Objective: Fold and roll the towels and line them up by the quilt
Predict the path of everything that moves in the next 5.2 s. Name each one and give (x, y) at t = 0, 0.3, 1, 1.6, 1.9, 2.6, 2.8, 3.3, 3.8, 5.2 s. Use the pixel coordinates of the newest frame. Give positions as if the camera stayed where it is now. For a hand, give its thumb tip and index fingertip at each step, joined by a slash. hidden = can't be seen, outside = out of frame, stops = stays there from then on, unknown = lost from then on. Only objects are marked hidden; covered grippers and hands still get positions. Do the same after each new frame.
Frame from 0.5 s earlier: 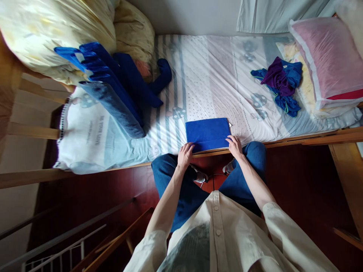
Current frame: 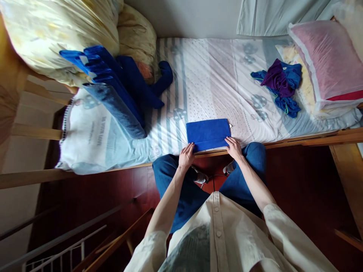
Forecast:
royal blue towel with white tag: (209, 134) (208, 134) (209, 138) (209, 140) (209, 140) (209, 140) (209, 140) (209, 139) (209, 142) (209, 144)
left hand: (191, 154)/(195, 143) (189, 151)/(195, 143) (192, 149)/(192, 147) (189, 146)/(188, 146) (189, 147)/(188, 149) (190, 148)/(188, 147) (189, 148)/(187, 143) (194, 152)/(196, 142) (188, 154)/(194, 145) (187, 146)/(186, 145)
right hand: (227, 146)/(223, 139) (229, 145)/(224, 139) (229, 141)/(228, 139) (228, 139)/(230, 142) (228, 138)/(233, 144) (228, 140)/(231, 143) (229, 140)/(230, 139) (226, 147)/(223, 139) (231, 146)/(225, 141) (229, 141)/(230, 140)

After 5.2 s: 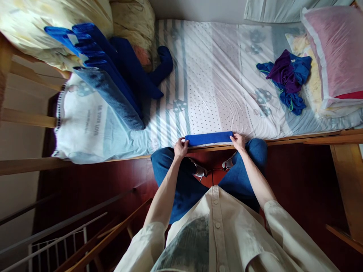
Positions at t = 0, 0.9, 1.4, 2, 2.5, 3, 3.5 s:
royal blue towel with white tag: (209, 138) (206, 138) (200, 135) (163, 105) (140, 78) (137, 78) (141, 77)
left hand: (187, 140)/(186, 138) (188, 140)/(188, 144) (182, 136)/(181, 137) (187, 122)/(180, 119) (166, 98)/(159, 94) (162, 96)/(155, 92) (164, 96)/(157, 92)
right hand: (230, 136)/(231, 135) (226, 138)/(223, 131) (187, 141)/(186, 130) (146, 97)/(158, 91) (114, 70)/(129, 62) (117, 74)/(129, 64) (120, 72)/(134, 60)

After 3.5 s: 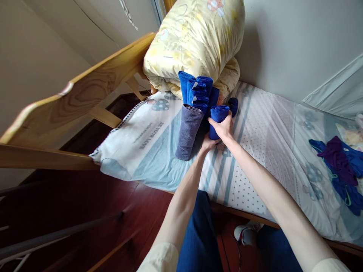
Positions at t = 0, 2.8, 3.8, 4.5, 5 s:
blue towel with green trim: (347, 193) hidden hidden outside outside

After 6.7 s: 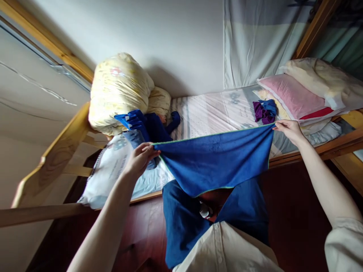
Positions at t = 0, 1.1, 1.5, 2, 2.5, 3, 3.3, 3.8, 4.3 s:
blue towel with green trim: (214, 160) (217, 146) (215, 149) (213, 151) (212, 151) (215, 148) stops
left hand: (156, 143)/(152, 145) (176, 171)/(179, 174) (186, 164)/(188, 163) (201, 166)/(199, 159) (201, 167)/(199, 159) (201, 167)/(199, 160) (200, 168)/(198, 160) (199, 163)/(196, 158) (213, 154)/(214, 149)
right hand: (273, 121)/(274, 123) (257, 157)/(253, 159) (244, 152)/(241, 151) (203, 164)/(199, 158) (220, 155)/(216, 149) (243, 148)/(241, 142) stops

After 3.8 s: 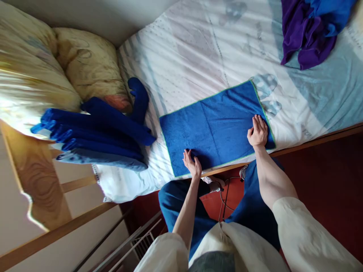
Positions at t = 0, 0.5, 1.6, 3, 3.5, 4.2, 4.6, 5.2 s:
left hand: (193, 157)/(189, 148) (209, 143)/(210, 133) (212, 128)/(216, 120) (192, 143)/(189, 134) (194, 141)/(190, 131) stops
right hand: (252, 129)/(251, 117) (252, 129)/(252, 116) (252, 129)/(252, 116) (254, 129)/(253, 116) (250, 121)/(250, 109) (213, 121)/(210, 113) (237, 102)/(239, 91) (208, 123)/(204, 114)

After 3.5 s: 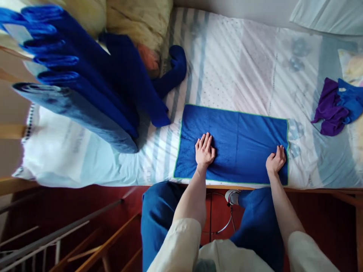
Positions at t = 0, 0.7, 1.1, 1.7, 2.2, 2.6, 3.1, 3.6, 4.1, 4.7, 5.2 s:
left hand: (211, 146)/(212, 134) (211, 146)/(211, 133) (212, 146)/(211, 133) (212, 146)/(211, 134) (212, 146)/(211, 133) (211, 146)/(210, 133) (208, 143)/(210, 132) (188, 102)/(192, 96) (203, 119)/(200, 108) (209, 155)/(212, 142) (211, 154)/(214, 142)
right hand: (272, 153)/(275, 143) (242, 136)/(239, 127) (268, 132)/(272, 123) (235, 136)/(233, 125) (269, 135)/(277, 126) (240, 154)/(245, 144) stops

